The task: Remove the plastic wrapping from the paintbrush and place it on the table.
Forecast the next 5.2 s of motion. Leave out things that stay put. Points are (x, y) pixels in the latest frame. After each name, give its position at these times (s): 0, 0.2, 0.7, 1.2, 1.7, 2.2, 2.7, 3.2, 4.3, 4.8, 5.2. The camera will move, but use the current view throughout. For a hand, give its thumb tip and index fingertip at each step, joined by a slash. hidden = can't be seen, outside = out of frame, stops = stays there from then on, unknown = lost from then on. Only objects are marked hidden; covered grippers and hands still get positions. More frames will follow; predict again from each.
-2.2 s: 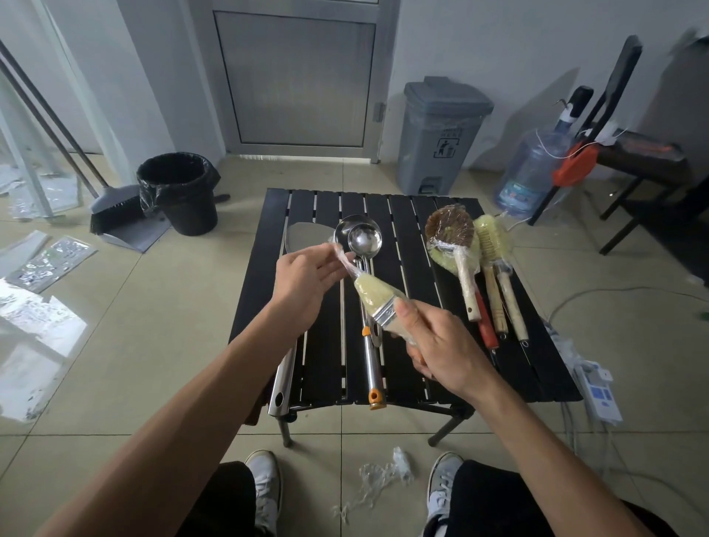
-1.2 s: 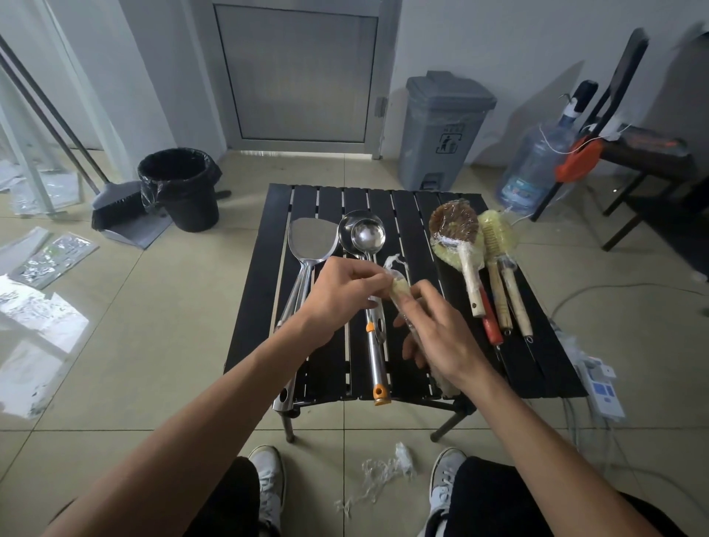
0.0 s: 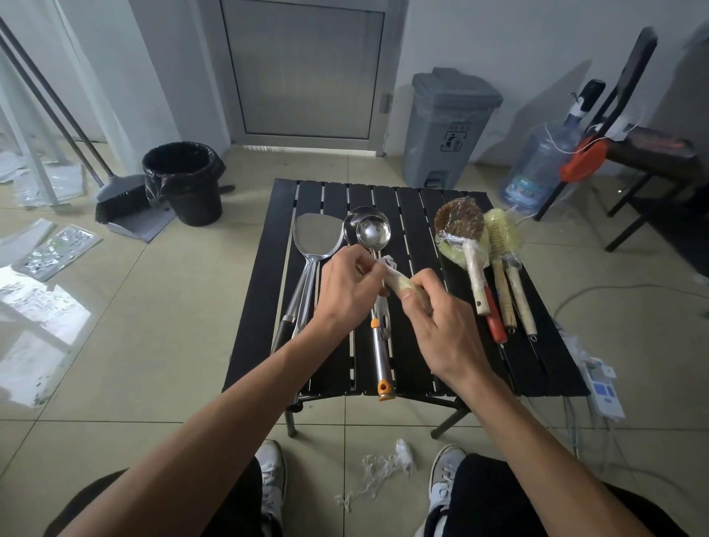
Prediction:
wooden paintbrushes with yellow bristles: (422, 310) (427, 312) (418, 321) (412, 317) (402, 316) (414, 308) (426, 302) (439, 294) (454, 305) (464, 310) (478, 312)
clear plastic paintbrush wrapping: (400, 281) (410, 277) (413, 297) (410, 295) (404, 296) (418, 288) (425, 284) (429, 272) (448, 291) (455, 280) (469, 281)
left hand: (382, 262)/(380, 272) (390, 266)/(394, 274) (400, 272)/(402, 278) (404, 267)/(399, 276) (397, 271)/(398, 282) (404, 269)/(408, 277) (400, 258)/(404, 264) (408, 270)/(398, 277) (417, 278)/(414, 285) (423, 292)/(418, 281) (432, 293)/(433, 286)
right hand: (406, 289)/(411, 304) (414, 284)/(415, 288) (410, 273)/(411, 295) (408, 272)/(403, 274) (406, 273)/(410, 280) (423, 264)/(430, 274) (423, 254)/(423, 267) (430, 235)/(413, 263) (434, 256)/(425, 286) (427, 283)/(428, 290) (445, 284)/(445, 291)

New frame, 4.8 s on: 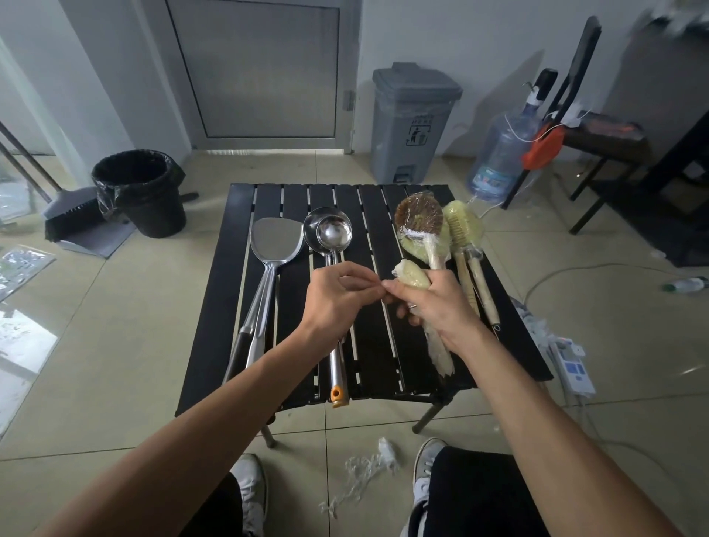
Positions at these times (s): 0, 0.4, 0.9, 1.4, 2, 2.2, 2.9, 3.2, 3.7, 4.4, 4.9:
wooden paintbrushes with yellow bristles: (424, 307) (439, 307) (426, 313) (428, 314) (406, 311) (402, 313) (417, 301) (414, 313) (392, 293) (378, 300) (386, 297)
clear plastic paintbrush wrapping: (413, 277) (427, 276) (415, 282) (413, 281) (384, 283) (380, 286) (417, 301) (416, 307) (393, 290) (391, 289) (398, 286)
left hand: (382, 291)/(377, 280) (390, 292)/(392, 285) (402, 282)/(400, 273) (391, 277)/(392, 286) (355, 259)/(361, 263) (351, 255)/(357, 266) (411, 292)/(426, 319) (408, 320)/(412, 342) (394, 312)/(396, 318) (391, 286)/(392, 291) (396, 280)/(400, 293)
right hand: (385, 282)/(388, 289) (404, 282)/(405, 288) (387, 297)/(386, 286) (400, 299)/(391, 295) (377, 314)/(370, 311) (368, 320)/(362, 308) (390, 275)/(392, 266) (421, 252)/(415, 246) (431, 270)/(427, 271) (412, 244)/(402, 267) (425, 242)/(418, 262)

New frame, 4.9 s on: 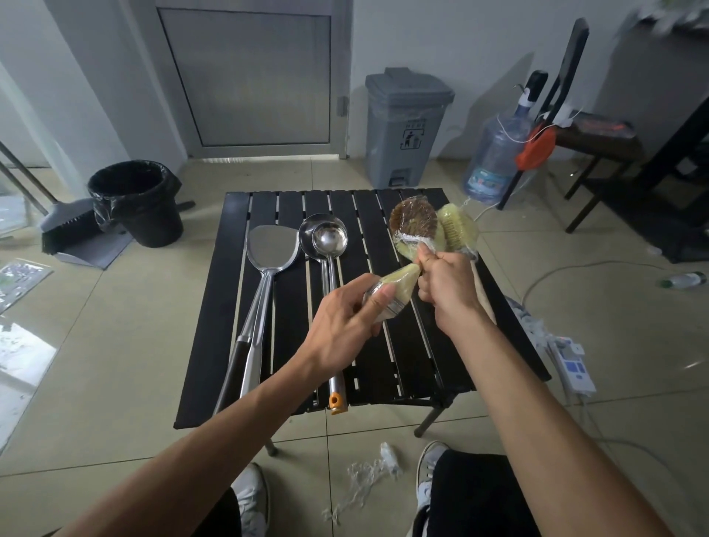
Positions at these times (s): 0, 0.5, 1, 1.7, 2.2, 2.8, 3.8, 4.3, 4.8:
wooden paintbrushes with yellow bristles: (381, 302) (368, 298) (368, 301) (347, 291) (363, 300) (359, 293) (349, 293) (365, 300) (371, 309)
clear plastic paintbrush wrapping: (393, 291) (372, 289) (371, 294) (350, 284) (366, 293) (362, 287) (344, 306) (367, 314) (376, 336)
left hand: (391, 286)/(395, 298) (368, 274)/(376, 297) (368, 277)/(380, 302) (340, 265)/(350, 294) (361, 277)/(363, 320) (354, 269)/(360, 307) (343, 275)/(351, 307) (367, 287)/(372, 309) (374, 299)/(371, 329)
right hand: (419, 246)/(413, 267) (398, 259)/(388, 251) (396, 265)/(401, 270) (406, 263)/(406, 265) (388, 271)/(383, 257) (393, 266)/(386, 269) (345, 314)/(367, 327) (379, 265)/(376, 287) (372, 274)/(388, 306)

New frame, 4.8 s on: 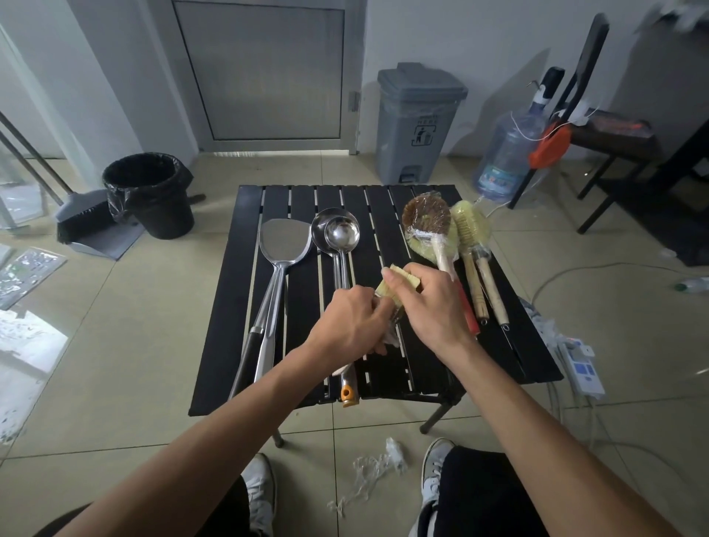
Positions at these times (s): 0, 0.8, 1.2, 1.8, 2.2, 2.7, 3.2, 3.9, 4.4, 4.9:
wooden paintbrushes with yellow bristles: (384, 303) (407, 291) (416, 278) (447, 270) (454, 267) (417, 280) (403, 261) (373, 279) (372, 290) (372, 286)
clear plastic paintbrush wrapping: (389, 330) (396, 311) (407, 303) (433, 296) (428, 303) (392, 329) (387, 336) (382, 353) (378, 362) (381, 339)
left hand: (388, 294)/(384, 323) (394, 279)/(408, 294) (397, 290)/(406, 292) (415, 302)/(415, 306) (413, 309)/(414, 308) (405, 293)/(417, 316) (384, 314)/(395, 318) (387, 308)/(386, 336) (374, 322)/(373, 332) (375, 301)/(375, 300)
right hand: (386, 269)/(401, 300) (413, 248)/(405, 264) (424, 245)/(413, 265) (446, 236)/(438, 246) (458, 238)/(452, 253) (425, 234)/(419, 258) (389, 269)/(385, 282) (368, 283)/(368, 316) (367, 298)/(383, 321) (395, 293)/(399, 311)

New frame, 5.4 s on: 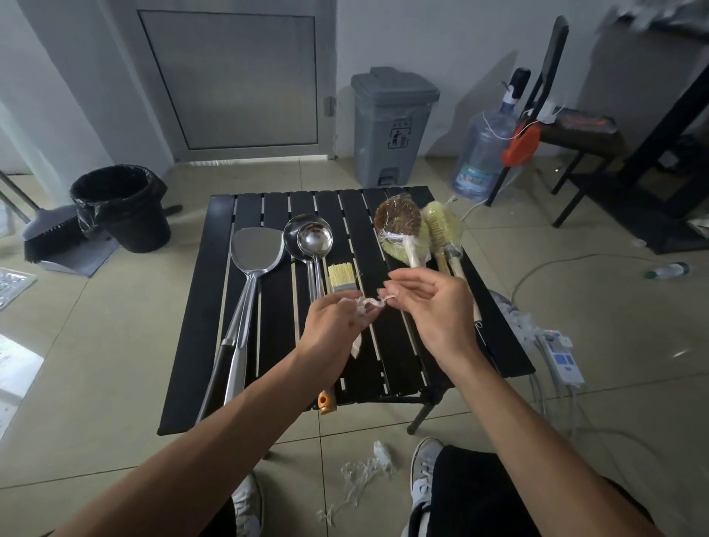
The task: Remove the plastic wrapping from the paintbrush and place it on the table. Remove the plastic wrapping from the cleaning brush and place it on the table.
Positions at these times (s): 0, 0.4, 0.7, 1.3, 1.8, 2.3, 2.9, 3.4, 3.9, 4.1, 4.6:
clear plastic paintbrush wrapping: (369, 304) (374, 310) (382, 307) (462, 271) hidden hidden hidden hidden hidden hidden hidden
wrapped pair of brown and yellow cleaning brushes: (408, 245) (408, 245) (408, 245) (408, 245) (408, 245) (408, 245) (407, 245) (404, 232) (400, 238) (393, 244) (394, 248)
left hand: (354, 312)/(355, 300) (373, 305)/(381, 312) unknown
right hand: (392, 289)/(392, 274) (381, 301)/(376, 290) (388, 302)/(382, 282) (464, 277)/(466, 267) (513, 323)/(520, 322) (524, 270)/(520, 268) (417, 284)/(431, 290) (394, 269)/(391, 289) (404, 269)/(392, 277) (400, 275)/(411, 259) (401, 281)/(402, 277)

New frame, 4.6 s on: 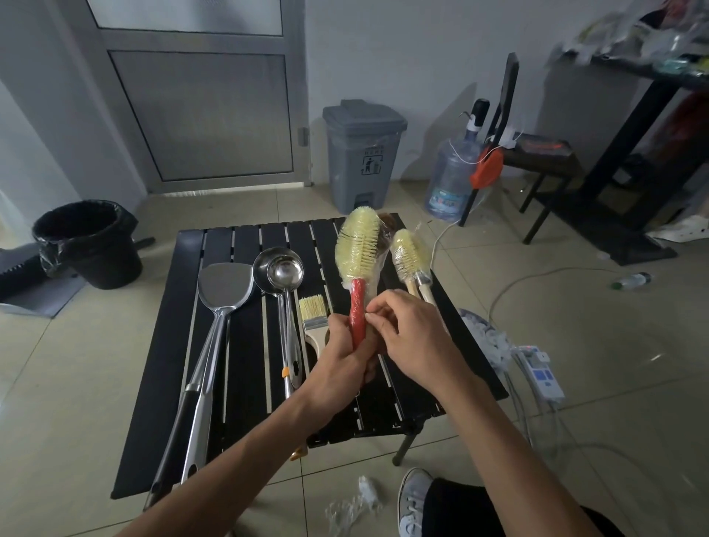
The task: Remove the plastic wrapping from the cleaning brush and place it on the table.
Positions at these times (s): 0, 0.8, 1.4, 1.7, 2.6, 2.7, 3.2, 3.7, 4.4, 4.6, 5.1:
wrapped pair of brown and yellow cleaning brushes: (361, 280) (362, 272) (355, 277) (353, 282) (345, 285) (346, 284) (345, 280) (340, 279) (346, 276) (339, 276) (349, 277)
left hand: (377, 328)/(367, 327) (370, 321)/(366, 315) (360, 342)/(358, 342) (358, 344)/(352, 351) (346, 336)/(351, 338) (347, 337)/(351, 338) (347, 333)/(348, 339) (343, 332)/(345, 336) (343, 328)/(349, 334) (340, 327)/(346, 333) (353, 329)/(359, 335)
right hand: (368, 314)/(369, 310) (375, 292)/(355, 306) (357, 304)/(357, 308) (355, 308)/(358, 312) (363, 295)/(366, 307) (369, 293)/(369, 303) (350, 297)/(351, 304) (365, 306)/(365, 318) (352, 295)/(349, 312) (355, 309)/(365, 328) (366, 301)/(380, 319)

